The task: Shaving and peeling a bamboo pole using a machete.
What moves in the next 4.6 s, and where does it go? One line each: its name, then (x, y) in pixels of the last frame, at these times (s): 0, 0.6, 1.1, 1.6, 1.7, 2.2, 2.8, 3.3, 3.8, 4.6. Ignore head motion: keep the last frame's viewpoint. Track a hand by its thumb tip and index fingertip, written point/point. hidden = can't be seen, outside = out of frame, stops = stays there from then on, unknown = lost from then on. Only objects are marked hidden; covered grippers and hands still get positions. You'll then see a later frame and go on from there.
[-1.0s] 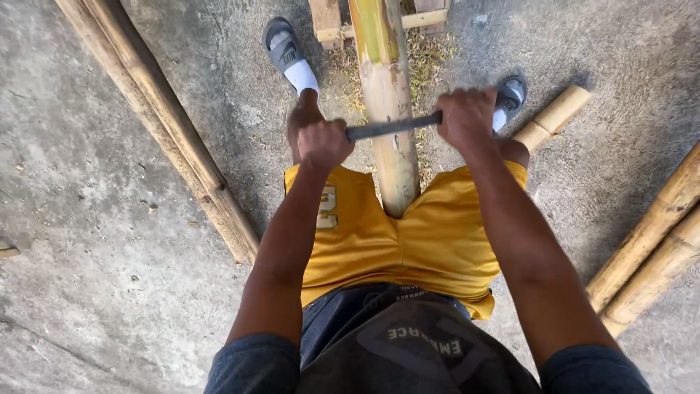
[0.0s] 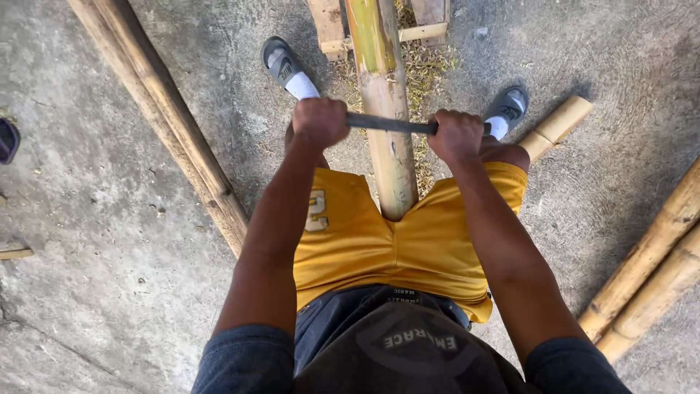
machete: (392, 125) (390, 111) (392, 153) (396, 126) (396, 136) (401, 130) (388, 133) (392, 87) (390, 96) (374, 71)
partly peeled green bamboo pole: (384, 94) (384, 94) (384, 94) (384, 94) (384, 94) (384, 94) (384, 94) (384, 94) (384, 94) (362, 113)
left hand: (341, 120)/(331, 123) (343, 113)/(331, 115) (345, 137)/(336, 139) (351, 114)/(342, 120) (353, 118)/(345, 120) (358, 111)/(352, 114) (346, 121)/(339, 121) (345, 89)/(334, 91) (345, 99)/(334, 96) (389, 151)/(342, 134)
right hand: (433, 125)/(433, 125) (432, 113)/(431, 116) (430, 139)/(433, 144) (437, 125)/(439, 130) (436, 126)/(439, 132) (441, 123)/(442, 127) (428, 133)/(429, 133) (430, 108)/(430, 109) (434, 103)/(434, 105) (405, 119)/(421, 117)

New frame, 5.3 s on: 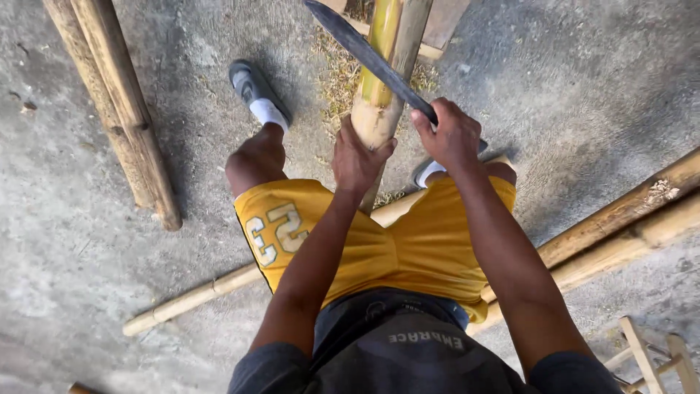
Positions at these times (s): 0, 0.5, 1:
machete: (392, 79) (381, 117) (379, 126)
partly peeled green bamboo pole: (378, 105) (391, 90) (391, 90)
left hand: (394, 143)/(347, 114) (344, 117)/(339, 75) (341, 108)/(327, 108)
right hand: (412, 115)/(430, 114) (401, 139)/(421, 137) (415, 137)/(423, 135)

